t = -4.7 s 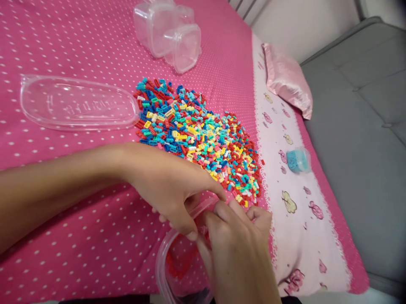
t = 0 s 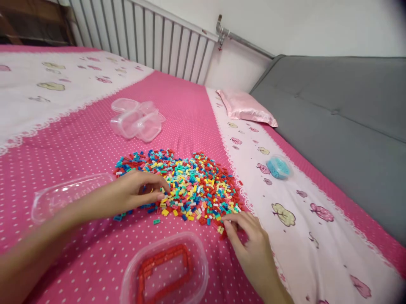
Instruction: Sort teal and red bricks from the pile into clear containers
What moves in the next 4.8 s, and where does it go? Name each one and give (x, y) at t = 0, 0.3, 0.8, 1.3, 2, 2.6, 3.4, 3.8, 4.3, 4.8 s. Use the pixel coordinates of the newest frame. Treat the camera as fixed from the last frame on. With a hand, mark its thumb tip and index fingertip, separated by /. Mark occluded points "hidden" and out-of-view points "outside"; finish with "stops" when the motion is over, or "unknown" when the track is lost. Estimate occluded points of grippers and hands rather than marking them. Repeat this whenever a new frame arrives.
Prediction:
clear plastic container with red bricks: (165, 272) (165, 272) (165, 272) (165, 272) (165, 272) (165, 272) (165, 272) (167, 288) (161, 298) (160, 300)
small red brick: hidden hidden hidden hidden hidden (210, 211) (211, 213) (172, 279) hidden hidden
right hand: (226, 221)/(221, 225) (221, 222)/(215, 224) (218, 222)/(213, 226) (216, 225)/(210, 220) (221, 219)/(217, 210) (216, 215)/(208, 209) (218, 214)/(212, 213) (183, 270)/(168, 273) (182, 276)/(168, 293) (183, 278)/(165, 288)

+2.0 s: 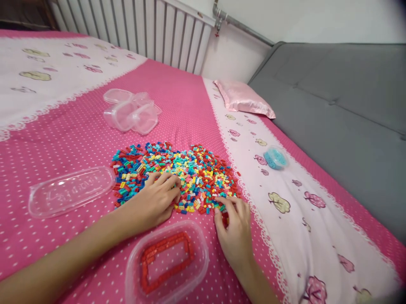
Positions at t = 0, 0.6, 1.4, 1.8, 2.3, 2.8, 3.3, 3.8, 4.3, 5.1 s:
clear plastic container with red bricks: (167, 262) (167, 262) (167, 262) (169, 271) (164, 280) (163, 282) stops
small red brick: hidden (209, 201) (210, 203) (175, 263) hidden hidden hidden hidden hidden hidden
left hand: (173, 199)/(177, 205) (180, 200)/(180, 203) (179, 205)/(181, 209) outside/(199, 217) outside/(204, 216) outside/(204, 232) outside/(204, 234) outside/(203, 232) outside/(206, 240) outside/(206, 240)
right hand: (220, 208)/(216, 200) (215, 204)/(207, 199) (217, 203)/(211, 202) (185, 254)/(170, 258) (183, 260)/(171, 276) (184, 262)/(168, 272) (184, 258)/(167, 266) (183, 256)/(167, 268) (182, 267)/(171, 285) (172, 274)/(171, 289)

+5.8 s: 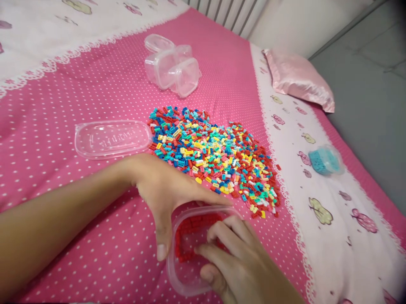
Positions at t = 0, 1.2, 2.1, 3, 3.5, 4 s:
clear plastic container with red bricks: (199, 249) (209, 247) (211, 248) (210, 246) stops
small red brick: hidden hidden hidden hidden (253, 202) (262, 198)
left hand: outside/(245, 228) (156, 266)/(234, 199) (163, 289)/(246, 204) unknown
right hand: (194, 260)/(201, 263) (240, 235)/(225, 237) (256, 235)/(235, 225) (265, 202)/(255, 201) (259, 201)/(253, 204) (269, 202)/(259, 198)

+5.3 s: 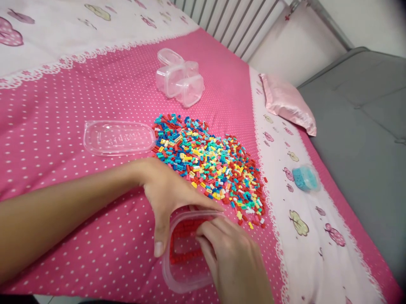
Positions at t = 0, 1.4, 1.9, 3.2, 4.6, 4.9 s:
left hand: (145, 277)/(232, 226) (161, 280)/(231, 229) (153, 275)/(231, 224) (166, 270)/(234, 226) (160, 275)/(231, 235) (159, 275)/(230, 231)
right hand: (210, 234)/(198, 242) (207, 234)/(197, 239) (206, 232)/(196, 237) (210, 229)/(200, 239) (217, 236)/(208, 254) (214, 233)/(205, 250)

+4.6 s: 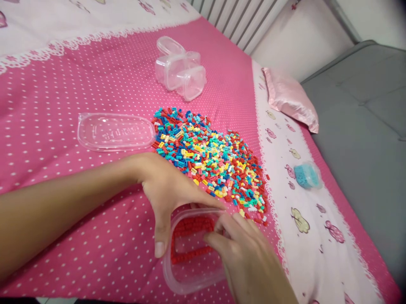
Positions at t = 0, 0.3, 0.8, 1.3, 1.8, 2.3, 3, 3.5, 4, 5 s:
clear plastic container with red bricks: (197, 250) (196, 249) (196, 249) (195, 250) (198, 249) (197, 249) (205, 246) (209, 242) (213, 238) (194, 250)
small red brick: hidden hidden hidden hidden hidden hidden hidden (267, 207) (266, 213) (207, 235)
left hand: (161, 281)/(235, 235) (160, 280)/(233, 231) (171, 288)/(238, 237) (160, 283)/(228, 245) (172, 281)/(235, 222) (175, 271)/(225, 201) (174, 278)/(232, 225) unknown
right hand: (219, 235)/(211, 253) (216, 231)/(207, 249) (200, 231)/(195, 249) (190, 233)/(189, 251) (223, 240)/(217, 250) (223, 240)/(214, 248) (302, 223)/(284, 217) (276, 211)/(266, 207) (269, 212)/(261, 213) (212, 227)/(210, 230)

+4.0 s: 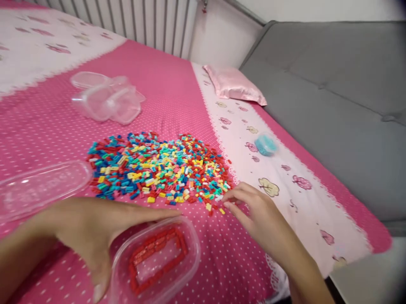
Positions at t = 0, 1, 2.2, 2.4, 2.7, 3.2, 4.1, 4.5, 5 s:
clear plastic container with red bricks: (156, 260) (129, 286) (136, 283) stops
small red brick: (221, 203) (178, 251) hidden hidden hidden hidden hidden hidden hidden
left hand: outside/(183, 221) outside/(178, 254) outside/(181, 247) unknown
right hand: (224, 202)/(217, 206) (182, 240)/(178, 245) (176, 234)/(178, 250) (173, 241)/(183, 262) (167, 241)/(179, 260) (162, 257)/(175, 268) (175, 243)/(188, 269) (171, 256)/(174, 263) (151, 278)/(157, 279)

